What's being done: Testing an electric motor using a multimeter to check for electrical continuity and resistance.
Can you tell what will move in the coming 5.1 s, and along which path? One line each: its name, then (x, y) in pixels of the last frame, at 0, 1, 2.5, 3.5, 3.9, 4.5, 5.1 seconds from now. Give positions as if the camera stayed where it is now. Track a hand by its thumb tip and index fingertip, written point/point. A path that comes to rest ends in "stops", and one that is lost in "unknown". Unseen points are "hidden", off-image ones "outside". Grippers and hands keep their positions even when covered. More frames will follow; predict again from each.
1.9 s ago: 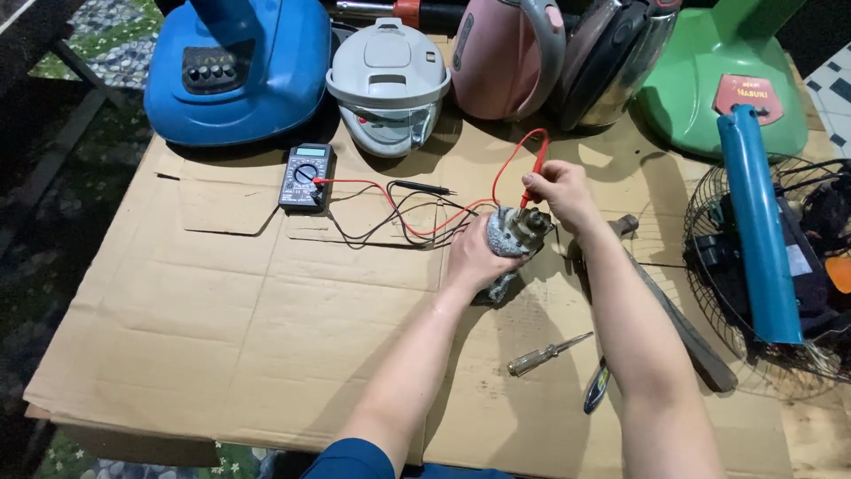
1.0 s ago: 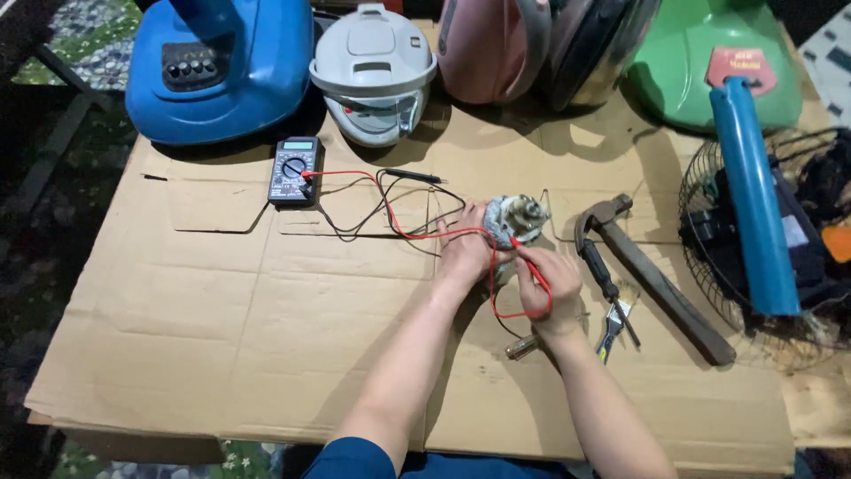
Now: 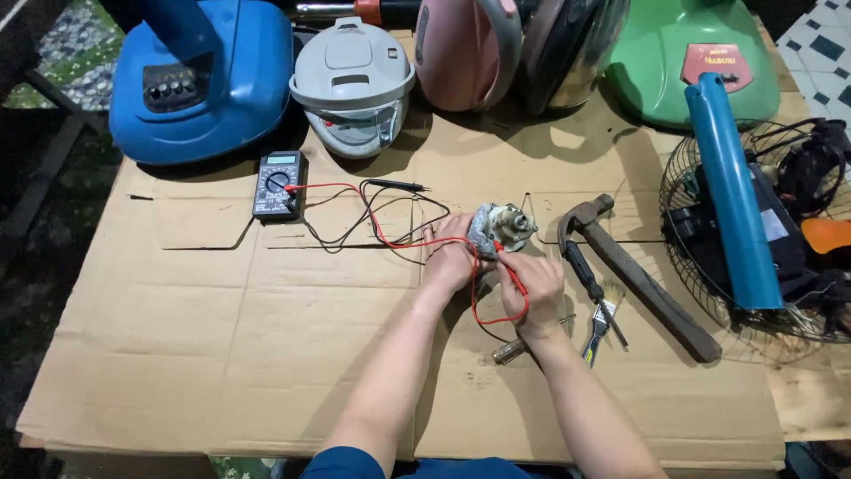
electric motor wrapped in grey cloth: (501, 230) (498, 221) (496, 226) (494, 238) (490, 237) (492, 241) (500, 253)
red multimeter probe: (511, 270) (501, 270) (514, 277) (540, 284) (549, 277) (545, 281) (577, 271)
left hand: (492, 268)/(478, 218) (484, 257)/(469, 222) (481, 247)/(471, 220) (487, 258)/(476, 213) (482, 260)/(477, 213) (489, 264)/(477, 218) (487, 274)/(493, 231)
right hand: (500, 263)/(498, 257) (490, 267)/(488, 256) (505, 272)/(502, 263) (525, 277)/(522, 273) (540, 267)/(534, 265) (536, 269)/(532, 269) (564, 265)/(564, 259)

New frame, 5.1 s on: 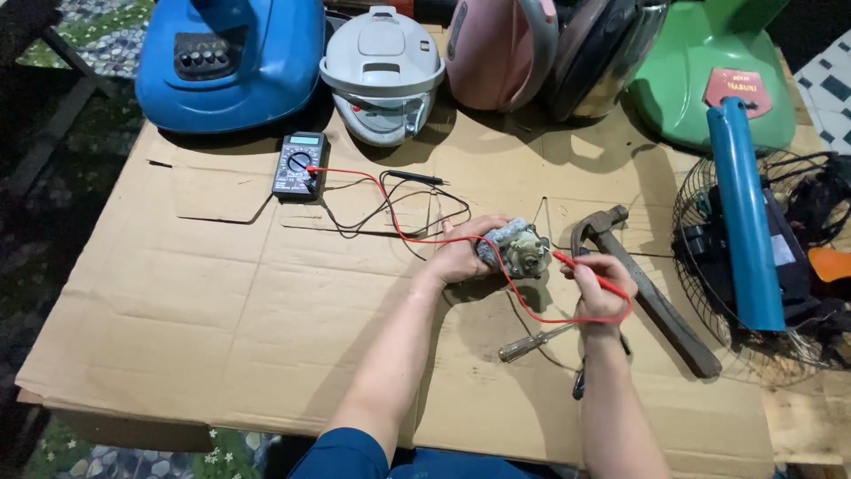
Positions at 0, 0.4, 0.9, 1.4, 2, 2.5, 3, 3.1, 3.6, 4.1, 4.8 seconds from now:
red multimeter probe: (589, 274) (500, 95) (572, 212) (563, 218) (563, 213) (565, 205) stops
right hand: (578, 267)/(578, 262) (479, 114)/(477, 126) (564, 188)/(567, 209) (560, 203)/(559, 213) (555, 202)/(558, 210) (560, 193)/(562, 203) stops

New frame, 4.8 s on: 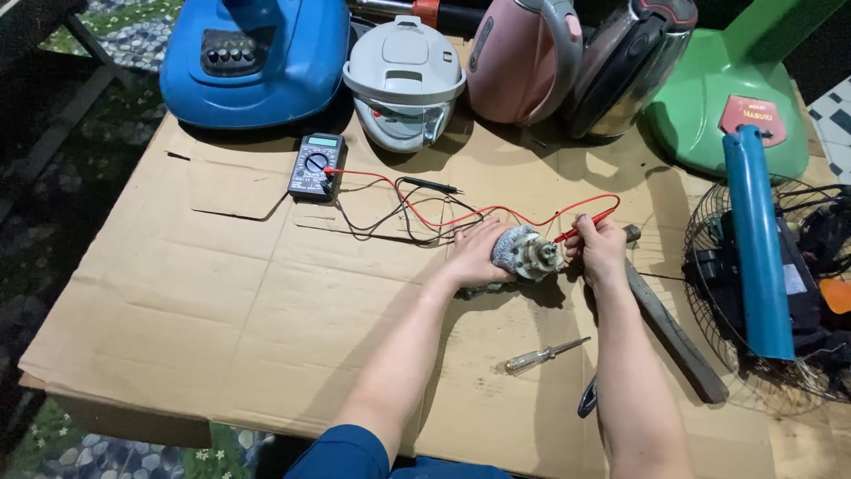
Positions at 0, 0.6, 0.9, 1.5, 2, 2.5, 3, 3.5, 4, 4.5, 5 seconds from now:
red multimeter probe: (584, 226) (584, 226) (584, 227) (588, 223) (604, 222) (593, 232) stops
right hand: (580, 213)/(577, 224) (579, 214)/(579, 224) (579, 219)/(579, 226) (583, 215)/(582, 222) (605, 212)/(598, 217) (590, 221)/(595, 229) (583, 218)/(588, 227) stops

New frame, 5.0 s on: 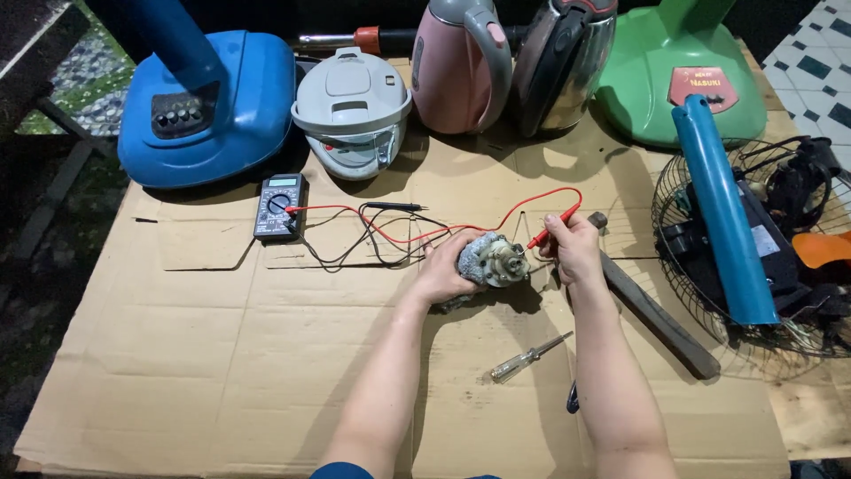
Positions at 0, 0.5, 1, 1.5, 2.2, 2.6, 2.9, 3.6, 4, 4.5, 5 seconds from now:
red multimeter probe: (553, 226) (554, 220) (536, 227) (534, 228) (542, 222) (570, 221) (570, 221) (567, 222) (564, 221) (514, 269) (521, 266)
left hand: (486, 293)/(483, 245) (485, 290)/(482, 242) (487, 290)/(482, 239) (481, 287)/(482, 239) (500, 292)/(483, 246) (499, 286)/(480, 239) (502, 287)/(480, 241) (502, 284)/(479, 240) (496, 280)/(475, 240) stops
right hand: (546, 214)/(551, 224) (555, 209)/(552, 216) (531, 215)/(536, 222) (529, 215)/(534, 222) (533, 214)/(540, 218) (569, 207)/(574, 217) (569, 206)/(573, 217) (565, 209)/(570, 217) (554, 212)/(563, 219) (498, 265)/(500, 265) (504, 262)/(513, 265)

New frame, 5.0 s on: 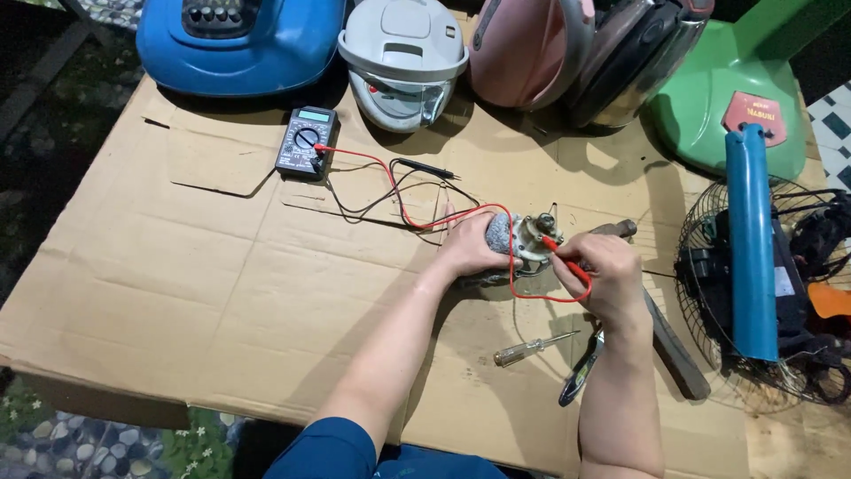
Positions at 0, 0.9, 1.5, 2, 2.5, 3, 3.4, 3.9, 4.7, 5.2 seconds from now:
red multimeter probe: (565, 258) (568, 268) (568, 269) (568, 267) (568, 265) (554, 265) (546, 268) (541, 276) (539, 263) (538, 264)
right hand: (548, 250)/(557, 255) (552, 261)/(558, 262) (552, 263)/(559, 264) (553, 261)/(560, 262) (552, 261)/(557, 260) (541, 262)/(543, 259) (537, 267)/(541, 266) (534, 279)/(539, 274) (530, 265)/(531, 259) (529, 266)/(532, 262)

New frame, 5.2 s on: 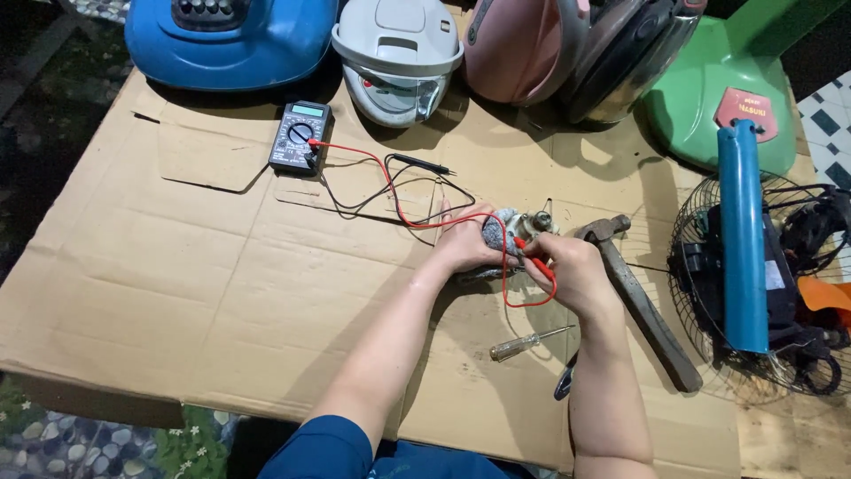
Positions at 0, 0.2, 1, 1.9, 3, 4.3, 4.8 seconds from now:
electric motor wrapped in grey cloth: (516, 230) (517, 230) (522, 229) (521, 228) (495, 242) (526, 260) (530, 261)
red multimeter probe: (535, 259) (535, 260) (539, 262) (536, 285) (442, 145) (466, 161) (466, 161)
left hand: (518, 267)/(499, 227) (518, 268)/(500, 227) (524, 264)/(503, 218) (519, 262)/(504, 221) (506, 255)/(491, 242) (504, 284)/(520, 238) (507, 286)/(520, 235)
right hand: (526, 262)/(529, 257) (525, 262)/(528, 256) (534, 267)/(531, 260) (525, 303)/(535, 301) (435, 132)/(449, 134) (637, 398)/(636, 403) unknown

